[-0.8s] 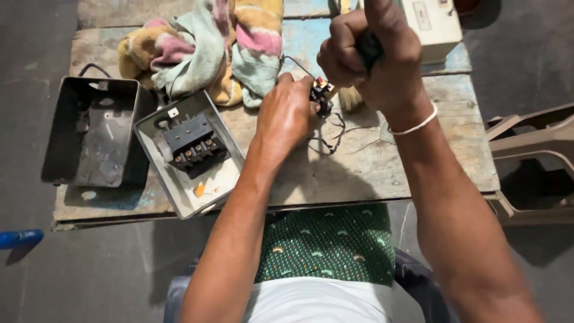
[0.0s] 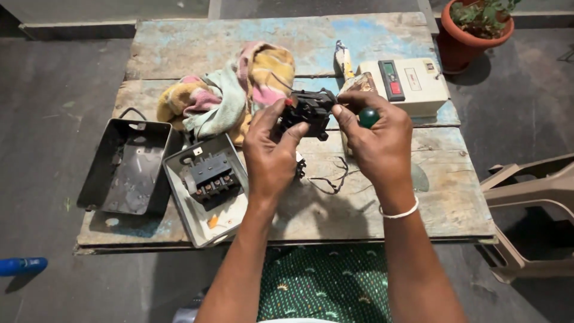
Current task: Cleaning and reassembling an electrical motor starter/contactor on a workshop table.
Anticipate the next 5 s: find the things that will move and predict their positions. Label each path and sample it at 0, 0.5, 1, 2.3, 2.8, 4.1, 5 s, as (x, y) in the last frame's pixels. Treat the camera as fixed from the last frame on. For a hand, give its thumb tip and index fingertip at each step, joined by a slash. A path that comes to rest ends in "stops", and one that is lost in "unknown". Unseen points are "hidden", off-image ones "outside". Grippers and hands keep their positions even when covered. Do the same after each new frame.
black contactor block with red tab: (309, 112) (311, 116) (309, 117) (301, 131) (300, 130) (301, 137) (298, 138)
green-handled screwdriver: (368, 118) (366, 117) (356, 122) (345, 150) (341, 155) (337, 164) (340, 166)
bent black wire piece: (303, 91) (301, 94) (303, 96) hidden hidden (328, 130) (324, 127)
left hand: (304, 124)/(293, 99) (309, 131)/(299, 105) (307, 133)/(301, 108) (297, 122)/(294, 117) (298, 118)/(295, 112) (299, 122)/(297, 118) (295, 121)/(294, 117)
right hand: (334, 107)/(337, 99) (341, 107)/(344, 106) (338, 107)/(346, 110) (320, 135)/(328, 130) (318, 138)/(329, 135) (319, 147)/(328, 142) (316, 148)/(322, 136)

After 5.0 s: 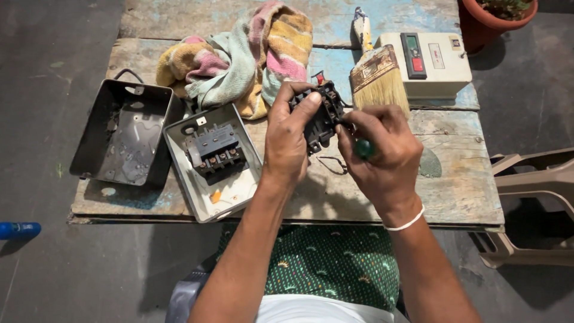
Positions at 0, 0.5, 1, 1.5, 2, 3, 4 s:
black contactor block with red tab: (320, 115) (321, 117) (309, 118) (323, 95) (336, 97) (336, 76) (336, 76)
green-handled screwdriver: (363, 149) (359, 149) (359, 149) (419, 126) (394, 129) (380, 173) (399, 153)
bent black wire piece: (344, 106) (346, 106) (356, 92) (366, 79) (368, 88) (342, 113) (393, 93)
left hand: (317, 96)/(315, 92) (318, 99)/(318, 95) (310, 97)/(306, 93) (327, 101)/(328, 80) (326, 100)/(332, 81) (344, 133)/(347, 129) (334, 168)/(339, 158)
right hand: (338, 127)/(347, 114) (338, 131)/(346, 122) (340, 128)/(346, 121) (391, 102)/(395, 100) (377, 112)/(381, 99) (356, 145)/(361, 134) (384, 107)/(378, 116)

